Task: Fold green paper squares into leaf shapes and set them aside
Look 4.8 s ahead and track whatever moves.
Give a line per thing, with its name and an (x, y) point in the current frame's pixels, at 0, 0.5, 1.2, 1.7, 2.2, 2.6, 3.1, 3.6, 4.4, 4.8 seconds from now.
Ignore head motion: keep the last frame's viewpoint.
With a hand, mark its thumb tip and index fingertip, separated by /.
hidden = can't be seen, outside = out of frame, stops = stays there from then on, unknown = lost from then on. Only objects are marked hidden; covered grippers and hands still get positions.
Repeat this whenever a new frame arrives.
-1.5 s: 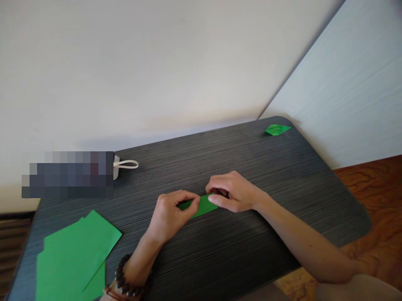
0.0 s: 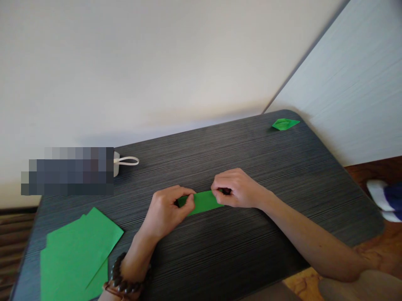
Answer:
left hand: (192, 196)/(197, 197) (186, 198)/(193, 196) (191, 198)/(199, 197) (201, 198)/(205, 192) (203, 200)/(203, 188) (199, 201)/(203, 189) (199, 201)/(204, 189) (198, 201)/(204, 187) (200, 201)/(206, 189) (205, 199)/(205, 190)
right hand: (216, 194)/(218, 199) (223, 188)/(221, 192) (222, 191)/(222, 196) (210, 187)/(213, 187) (216, 195)/(206, 188) (221, 199)/(206, 191) (221, 199)/(206, 192) (221, 203)/(204, 196) (229, 206)/(212, 199) (218, 199)/(210, 193)

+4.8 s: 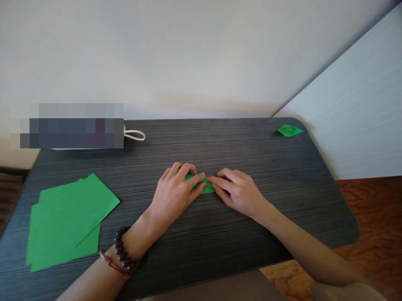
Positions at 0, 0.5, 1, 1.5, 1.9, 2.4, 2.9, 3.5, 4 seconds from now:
green folded paper: (202, 185) (203, 185) (202, 184) (203, 185) (204, 184) (202, 193) (209, 189) (209, 186) (209, 181)
left hand: (204, 184)/(205, 177) (204, 184)/(204, 177) (205, 184)/(205, 176) (205, 185)/(204, 177) (204, 184)/(204, 176) (196, 186)/(200, 181) (195, 191)/(203, 183) (200, 200)/(204, 184) (203, 195)/(202, 184)
right hand: (216, 187)/(209, 181) (226, 194)/(219, 187) (221, 190)/(214, 184) (224, 192)/(215, 186) (226, 194)/(217, 187) (213, 194)/(205, 181) (207, 201)/(207, 174) (210, 204)/(208, 177) (218, 197)/(211, 190)

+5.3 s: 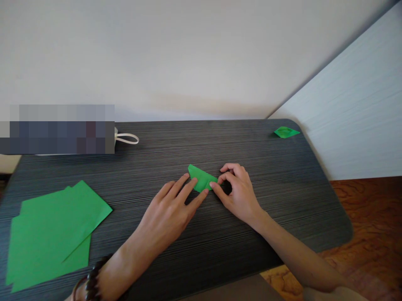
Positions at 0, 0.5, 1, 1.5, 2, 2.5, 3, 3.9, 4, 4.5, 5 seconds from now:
left hand: (194, 204)/(208, 191) (195, 204)/(207, 192) (198, 204)/(208, 192) (200, 204)/(207, 191) (200, 204)/(208, 192) (200, 204)/(208, 191) (200, 204)/(208, 191) (194, 208)/(203, 198) (195, 208)/(203, 198) (197, 207)/(203, 198) (194, 189)/(198, 172)
right hand: (214, 184)/(219, 184) (214, 184)/(221, 185) (214, 183)/(220, 184) (219, 189)/(221, 181) (217, 188)/(222, 180) (221, 187)/(221, 179) (225, 184)/(223, 179) (216, 188)/(220, 179) (214, 190)/(220, 180) (218, 189)/(219, 177) (209, 190)/(208, 175)

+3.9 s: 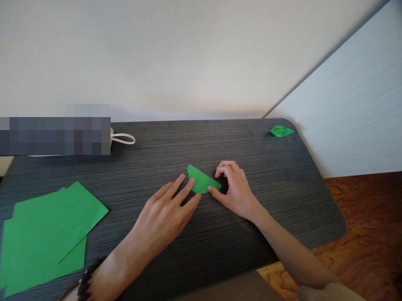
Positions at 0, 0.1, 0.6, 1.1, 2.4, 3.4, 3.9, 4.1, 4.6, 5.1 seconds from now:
green folded paper: (203, 181) (202, 181) (202, 180) (200, 182) (197, 190) (203, 184) stops
left hand: (191, 207)/(200, 197) (192, 207)/(200, 197) (194, 205)/(200, 197) (191, 188)/(195, 171) (189, 185)/(193, 183) (190, 189)/(194, 183) (189, 186)/(187, 178) (188, 184)/(184, 179) (188, 185)/(187, 181) (184, 181)/(184, 176)
right hand: (213, 187)/(217, 178) (211, 189)/(216, 178) (215, 187)/(216, 176) (206, 189)/(205, 174) (206, 193)/(200, 181) (215, 181)/(207, 174) (216, 179)/(211, 173) (216, 179)/(211, 172) (216, 179)/(210, 172) (216, 180)/(211, 176)

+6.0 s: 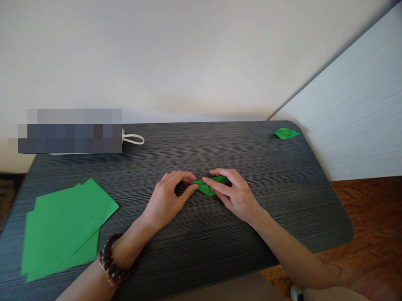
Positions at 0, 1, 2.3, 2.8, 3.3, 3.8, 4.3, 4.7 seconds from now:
left hand: (196, 186)/(195, 180) (192, 187)/(197, 186) (195, 189)/(197, 189) (200, 190)/(202, 184) (195, 194)/(201, 187) (192, 202)/(201, 190) stops
right hand: (217, 188)/(203, 180) (217, 189)/(204, 181) (217, 189)/(207, 182) (216, 189)/(207, 182) (219, 190)/(210, 186) (222, 195)/(211, 187) (209, 184)/(209, 181) (215, 184)/(214, 178)

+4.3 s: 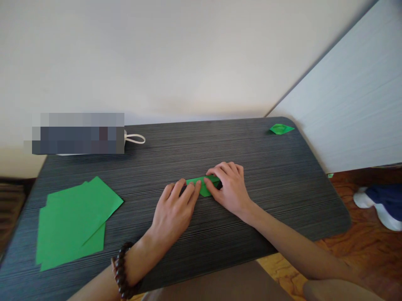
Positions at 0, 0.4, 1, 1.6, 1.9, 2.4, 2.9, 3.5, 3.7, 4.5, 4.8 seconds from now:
left hand: (191, 197)/(201, 184) (191, 197)/(200, 184) (191, 198)/(201, 184) (195, 191)/(200, 183) (200, 186)/(202, 174) (201, 190)/(203, 176) (198, 186)/(204, 181) (199, 188)/(199, 175) (198, 187)/(197, 174) (198, 190)/(201, 188) (199, 189)/(200, 186)
right hand: (207, 179)/(207, 176) (213, 179)/(212, 173) (225, 178)/(215, 172) (214, 180)/(210, 172) (212, 182)/(209, 177) (210, 187)/(208, 183) (211, 183)/(207, 182) (210, 191)/(204, 189) (211, 188)/(208, 179) (211, 190)/(206, 188) (211, 190)/(205, 186)

